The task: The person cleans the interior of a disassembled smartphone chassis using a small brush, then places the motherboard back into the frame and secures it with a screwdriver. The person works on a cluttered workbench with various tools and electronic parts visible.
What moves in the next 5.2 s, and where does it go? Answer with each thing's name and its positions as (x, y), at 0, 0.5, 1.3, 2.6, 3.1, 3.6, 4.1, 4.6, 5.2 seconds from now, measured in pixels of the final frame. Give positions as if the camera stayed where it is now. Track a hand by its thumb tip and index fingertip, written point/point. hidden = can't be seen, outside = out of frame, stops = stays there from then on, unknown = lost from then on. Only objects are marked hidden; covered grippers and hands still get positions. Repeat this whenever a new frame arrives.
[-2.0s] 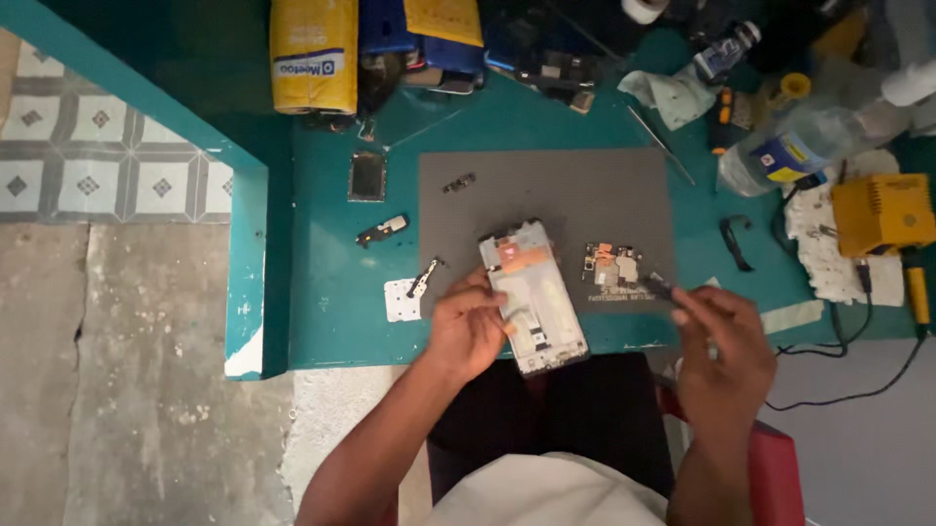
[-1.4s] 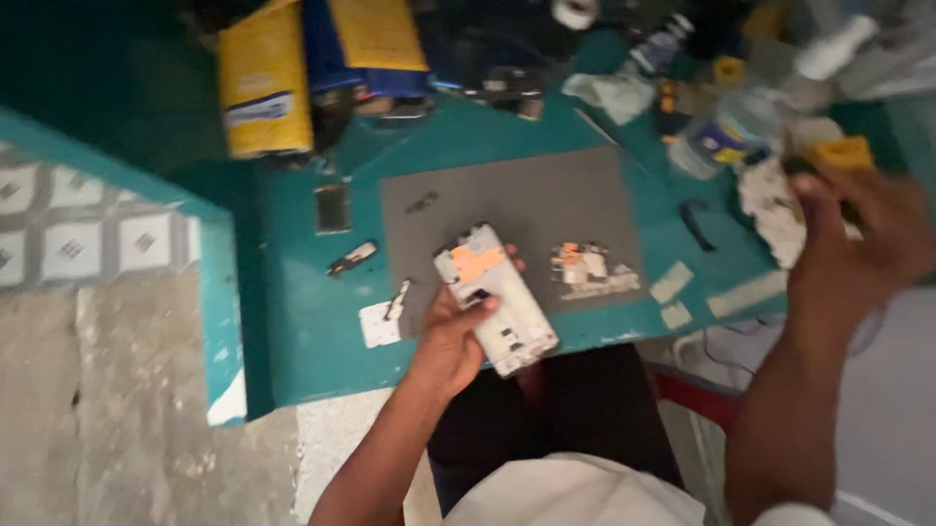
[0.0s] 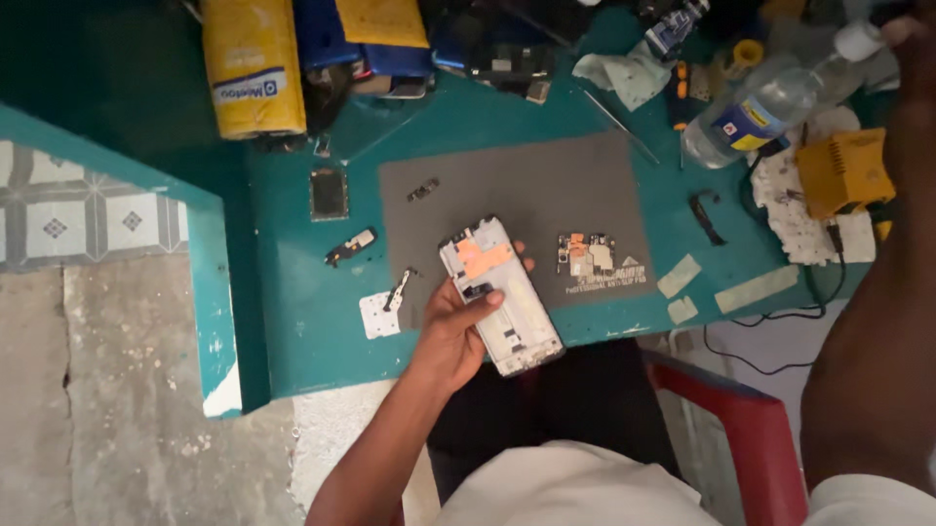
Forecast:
black and green brush: (899, 15) (777, 149) (621, 320) (601, 290) (596, 296) (592, 307) (595, 305) (589, 308) (566, 371)
right hand: (895, 60)/(881, 56) (802, 223)/(811, 215) (593, 321)/(589, 313) (556, 322)/(550, 314) (558, 313)/(550, 313) (552, 321)/(542, 320) (565, 319)/(545, 321) (553, 324)/(539, 323) (548, 356)/(544, 342)

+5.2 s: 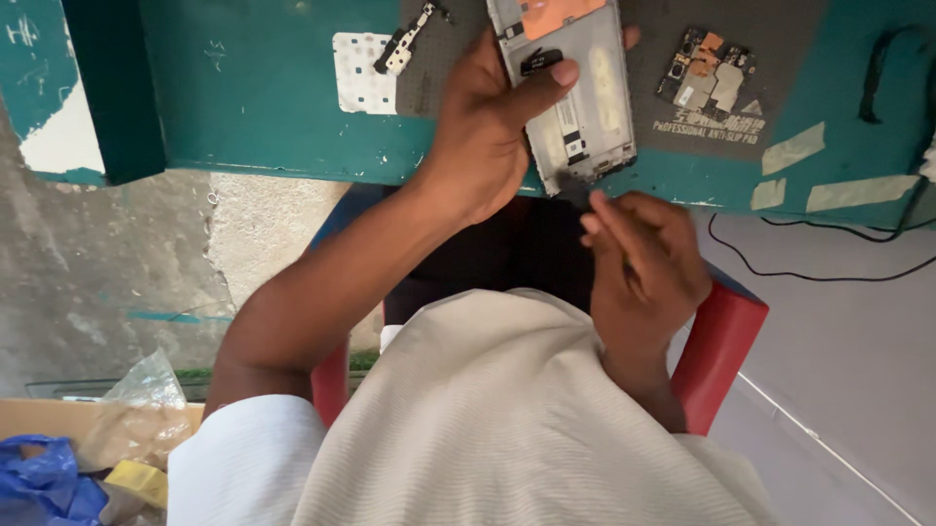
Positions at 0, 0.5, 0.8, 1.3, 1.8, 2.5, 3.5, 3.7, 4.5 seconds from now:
silver smartphone chassis: (563, 73) (563, 73) (559, 61) (557, 64) (548, 62) (551, 61) (544, 53) (542, 50) (560, 69)
black and green brush: (608, 245) (601, 252) (588, 247) (596, 253) (599, 260) (617, 250) (601, 228) (604, 256) (729, 140)
left hand: (569, 74)/(578, 14) (569, 74)/(576, 16) (565, 68)/(571, 13) (562, 65)/(570, 8) (560, 67)/outside (556, 64)/(558, 6) (555, 58)/outside (554, 54)/outside (569, 69)/(577, 17)
right hand: (588, 214)/(598, 194) (576, 213)/(578, 196) (565, 212)/(564, 198) (577, 207)/(574, 193) (576, 210)/(573, 193) (590, 209)/(596, 198) (579, 189)/(584, 182) (582, 213)/(588, 202) (642, 156)/(625, 152)

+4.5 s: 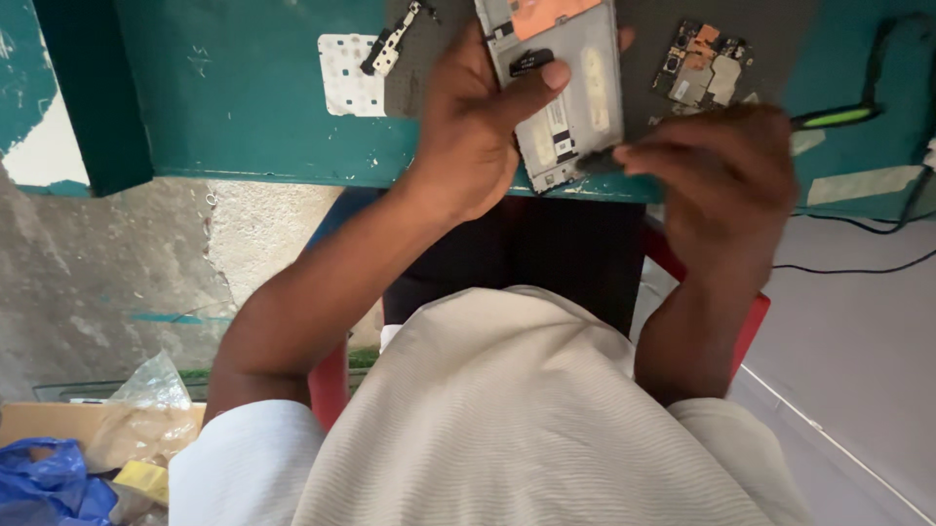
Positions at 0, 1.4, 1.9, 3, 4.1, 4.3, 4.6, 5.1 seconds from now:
silver smartphone chassis: (553, 70) (552, 67) (547, 69) (541, 64) (549, 37) (547, 59) (553, 50) (556, 61)
left hand: (561, 70)/(569, 17) (558, 69)/(561, 5) (557, 69)/(560, 6) (551, 66)/outside (558, 48)/outside (556, 58)/outside (564, 52)/outside (566, 62)/outside
right hand: (640, 155)/(622, 152) (642, 157)/(629, 155) (650, 143)/(629, 141) (635, 148)/(607, 135) (641, 146)/(620, 138) (654, 164)/(623, 150) (660, 149)/(629, 144) (663, 153)/(634, 149)

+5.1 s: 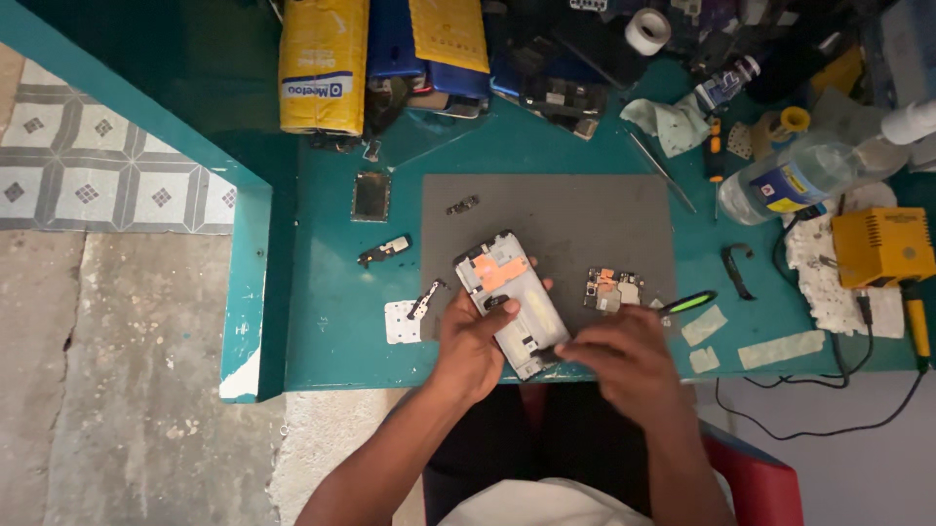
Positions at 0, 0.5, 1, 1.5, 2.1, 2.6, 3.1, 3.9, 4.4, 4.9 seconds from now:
black and green brush: (626, 326) (631, 324) (631, 321) (656, 322) (633, 347) (616, 353) (613, 349) (632, 343) (629, 348) (620, 343)
right hand: (595, 343)/(572, 343) (596, 344)/(572, 345) (595, 344)/(573, 340) (629, 329)/(618, 322) (610, 346)/(595, 329) (589, 353)/(577, 343) (586, 351)/(574, 341) (607, 342)/(594, 332) stops

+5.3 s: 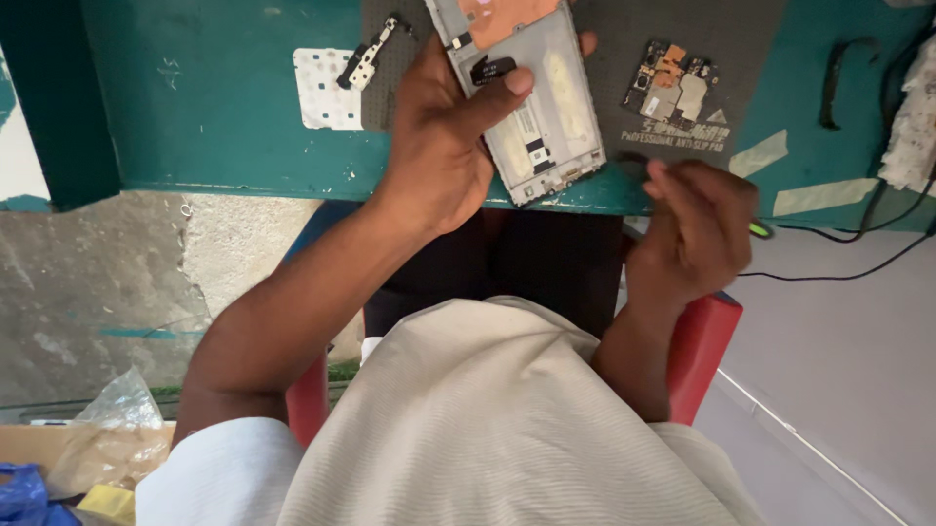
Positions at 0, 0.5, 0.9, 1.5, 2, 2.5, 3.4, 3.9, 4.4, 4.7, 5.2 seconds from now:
black and green brush: (695, 197) (683, 194) (691, 176) (689, 171) (745, 205) (754, 193) (697, 203) (677, 191) (682, 219) (675, 228) (643, 240)
left hand: (524, 82)/(527, 17) (528, 84)/(527, 18) (530, 90)/(528, 24) (532, 93)/(534, 29) (536, 99)/(531, 18) (537, 96)/(532, 4) (542, 103)/(537, 18) (536, 107)/(535, 17) (534, 99)/(530, 19) (534, 99)/(530, 29) (535, 96)/(536, 36)
right hand: (654, 186)/(646, 173) (610, 196)/(601, 193) (615, 201)/(600, 190) (622, 185)/(600, 176) (719, 183)/(726, 171) (781, 195)/(745, 167) (672, 159)/(678, 151) (659, 142)/(666, 140) (634, 183)/(655, 160) (627, 194)/(652, 182) (568, 221)/(606, 201)

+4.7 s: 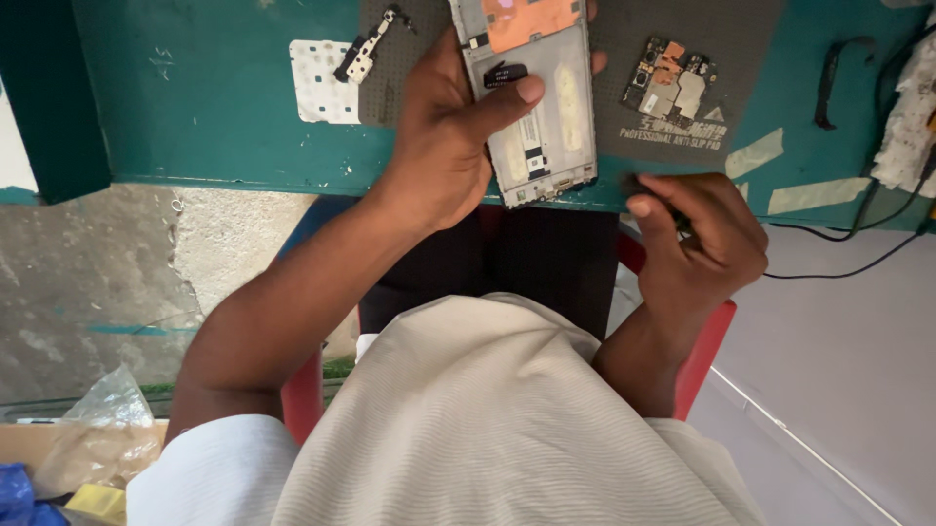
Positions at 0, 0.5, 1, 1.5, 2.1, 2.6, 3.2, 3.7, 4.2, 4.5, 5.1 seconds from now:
black and green brush: (676, 222) (645, 233) (686, 141) (686, 150) (671, 167) (659, 173) (647, 184) (650, 180) (689, 186) (682, 165) (659, 200)
left hand: (540, 89)/(537, 18) (541, 86)/(543, 26) (545, 88)/(548, 30) (541, 82)/(543, 22) (542, 83)/(544, 7) (541, 77)/outside (541, 76)/(541, 5) (551, 85)/outside (547, 80)/(548, 8) stops
right hand: (628, 188)/(654, 177) (569, 214)/(608, 194) (586, 166)/(580, 157) (587, 152)/(583, 143) (560, 177)/(574, 159) (552, 179)/(565, 165) (548, 183)/(557, 172) (558, 179)/(570, 166) (592, 178)/(616, 163) (591, 153)/(599, 140) (590, 180)/(614, 170)

